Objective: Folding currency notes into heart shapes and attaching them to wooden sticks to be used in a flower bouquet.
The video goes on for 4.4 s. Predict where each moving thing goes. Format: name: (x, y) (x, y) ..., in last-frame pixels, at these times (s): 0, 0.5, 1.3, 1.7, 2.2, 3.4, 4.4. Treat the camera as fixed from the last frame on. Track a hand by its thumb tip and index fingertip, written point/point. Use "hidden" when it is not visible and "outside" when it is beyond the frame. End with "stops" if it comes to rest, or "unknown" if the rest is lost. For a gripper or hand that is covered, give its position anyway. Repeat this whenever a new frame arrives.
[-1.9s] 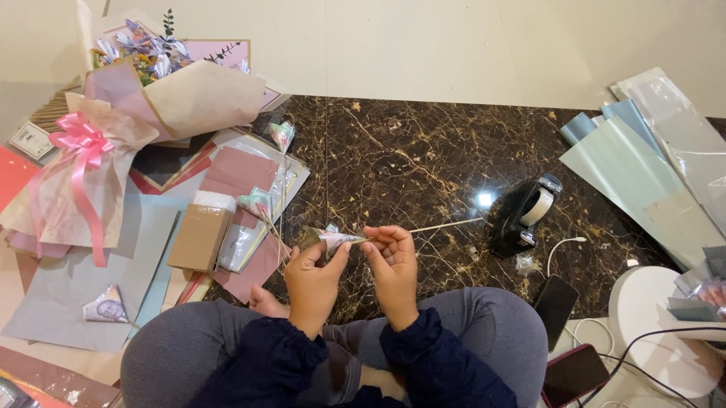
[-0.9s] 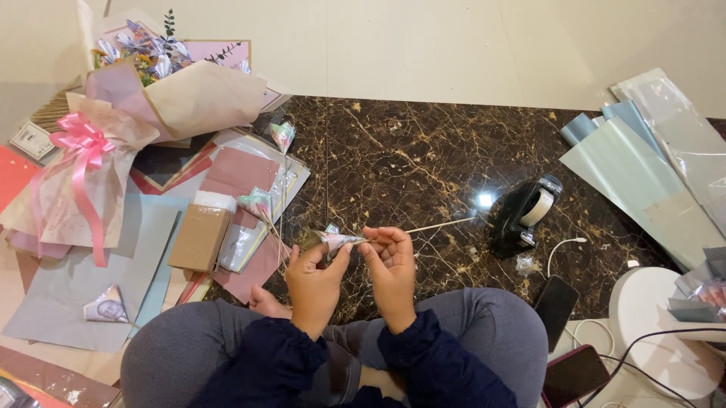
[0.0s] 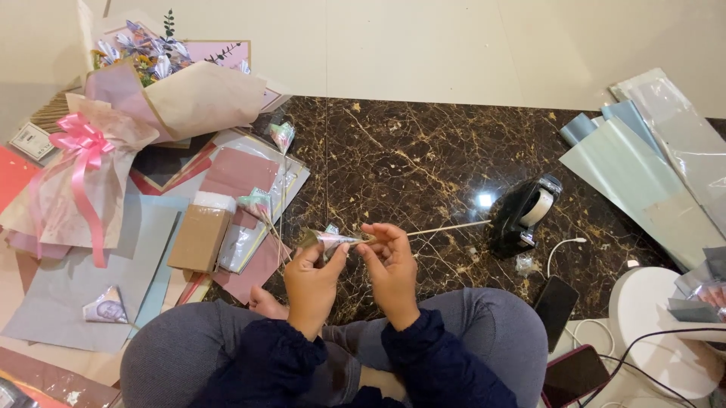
left hand: (343, 249)/(337, 263) (345, 250)/(339, 256) (355, 257)/(348, 258) (357, 261)/(352, 256) (354, 257)/(350, 253) (348, 249)/(345, 252) (332, 238)/(318, 221)
right hand: (359, 247)/(374, 226) (359, 249)/(367, 230) (371, 253)/(369, 251) (372, 251)/(367, 251) (372, 252)/(368, 248) (359, 250)/(357, 247) (368, 240)/(369, 233)

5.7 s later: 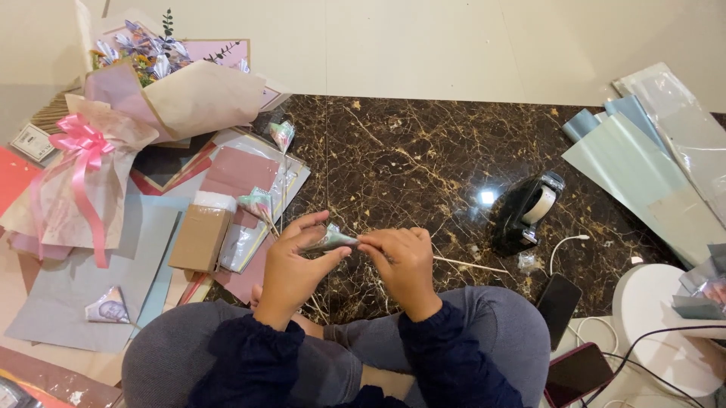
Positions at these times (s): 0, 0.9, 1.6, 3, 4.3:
green banknote heart on a wooden stick: (336, 238) (340, 268) (338, 256) (299, 235) (266, 184)
left hand: (351, 254)/(338, 239) (359, 270)/(346, 276) (356, 280)/(335, 275) (317, 247)/(309, 249) (275, 214)/(275, 199)
right hand: (358, 243)/(359, 239) (368, 259)/(367, 256) (372, 258)/(371, 255) (427, 242)/(425, 232) (331, 309)/(325, 300)

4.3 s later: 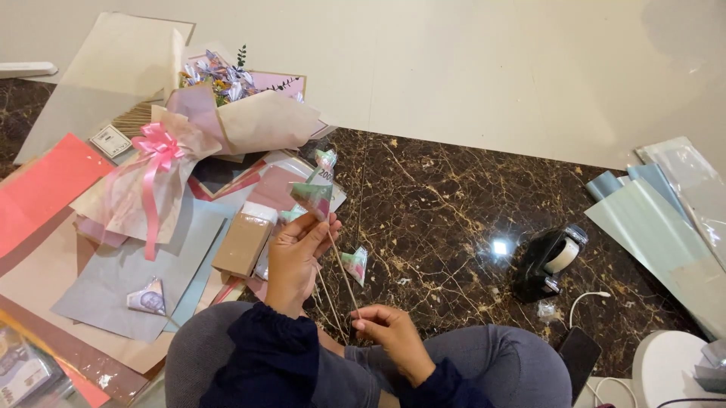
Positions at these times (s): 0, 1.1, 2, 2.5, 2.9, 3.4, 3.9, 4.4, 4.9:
green banknote heart on a wooden stick: (315, 199) (283, 211) (400, 173) (399, 184) stops
green banknote heart on a wooden stick: (326, 163) (326, 163) (326, 163) (326, 163) (326, 163) (326, 163) (326, 163) (326, 163) (331, 140)
green folded banknote heart without a stick: (355, 264) (355, 264) (355, 264) (355, 264) (355, 264) (359, 257) (365, 251) (368, 259) (368, 259)
left hand: (324, 227)/(324, 213) (284, 212)/(303, 200) (265, 207)/(279, 203) (267, 212)/(279, 208) (258, 211)/(261, 204) (242, 217)/(237, 211) (208, 226)/(199, 216) (222, 228)/(213, 217) (267, 215)/(262, 202)
right hand: (358, 326)/(353, 316) (357, 346)/(352, 340) (381, 292)/(383, 284) (384, 292)/(392, 287) (375, 278)/(382, 274) (361, 276)/(378, 260) (363, 268)/(385, 249) (310, 272)/(310, 254) (345, 289)/(349, 275)

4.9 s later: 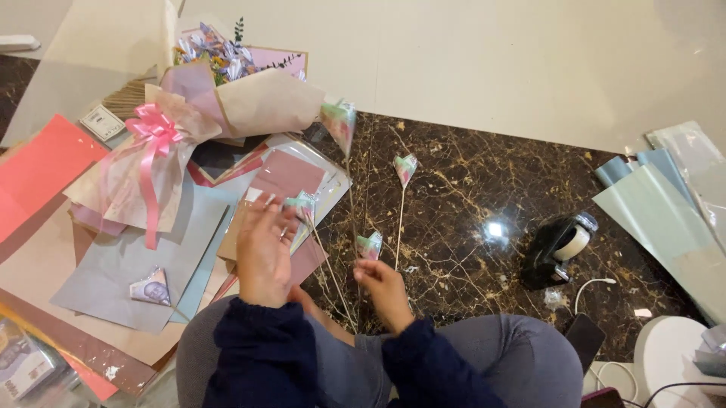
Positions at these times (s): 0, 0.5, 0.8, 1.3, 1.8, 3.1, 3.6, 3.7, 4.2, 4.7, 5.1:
green banknote heart on a wooden stick: (339, 125) (271, 197) (328, 213) (390, 239) (392, 239) (404, 251) (402, 254) (402, 255) (402, 256) (418, 261) (411, 262)
left hand: (273, 205)/(267, 191) (275, 207)/(275, 189) (317, 217)/(302, 205) (388, 252)/(383, 241) (385, 255)/(381, 254) (403, 269)/(391, 248) (400, 264)/(396, 258) (401, 263)/(400, 258) (402, 269)/(400, 262) (412, 264)/(413, 255) (407, 268)/(411, 258)
right hand: (353, 279)/(356, 265) (407, 313)/(400, 300) (424, 269)/(425, 251) (419, 254)/(419, 251) (425, 253)/(426, 255) (428, 259)/(430, 258) (427, 261)/(433, 263) (428, 262)/(433, 263) (429, 263)/(435, 264) (424, 270)/(433, 268) (430, 256)/(432, 256)

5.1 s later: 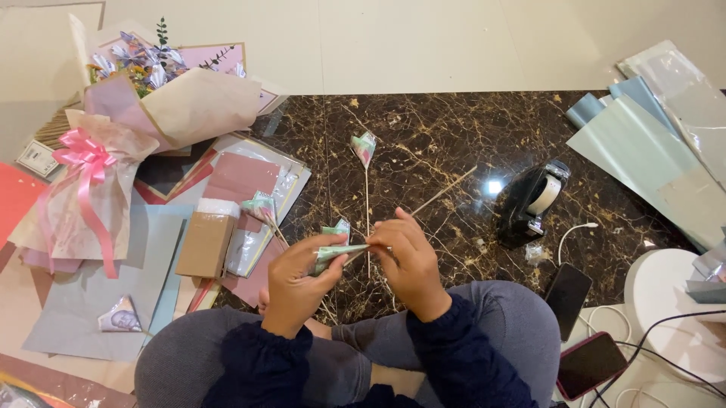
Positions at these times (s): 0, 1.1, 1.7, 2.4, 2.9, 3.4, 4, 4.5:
green banknote heart on a wooden stick: (336, 253) (351, 264) (353, 257) (359, 258) (358, 254) (339, 245) (332, 252) (329, 248)
left hand: (346, 257)/(345, 247) (355, 274)/(348, 267) (352, 263)/(353, 260) (359, 265)/(357, 261) (353, 263)/(354, 253) (341, 256)/(339, 234) (335, 263)/(342, 244) (331, 255)/(339, 241)
right hand: (368, 241)/(369, 241) (350, 278)/(369, 257) (367, 256)/(371, 245) (367, 251)/(371, 244) (373, 246)/(372, 243) (372, 244)/(366, 235) (368, 259)/(348, 238) (382, 233)/(360, 232)

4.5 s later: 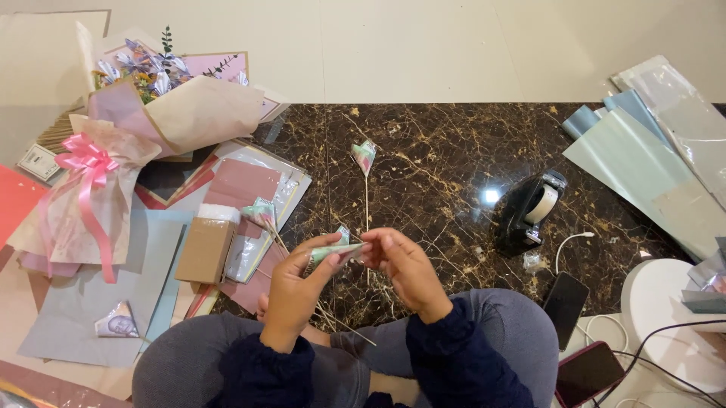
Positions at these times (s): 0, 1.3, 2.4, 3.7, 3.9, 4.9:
green banknote heart on a wooden stick: (334, 253) (311, 240) (326, 239) (333, 242) (335, 245) (323, 252)
left hand: (335, 261)/(343, 246) (324, 249)/(309, 257) (332, 256)/(332, 248) (322, 256)/(319, 255) (327, 258)/(323, 261) (333, 261)/(329, 264)
right hand: (385, 239)/(364, 237) (358, 250)/(358, 238) (393, 237)/(397, 231) (379, 247)/(389, 241) (370, 250)/(381, 244) (378, 249)/(393, 242)

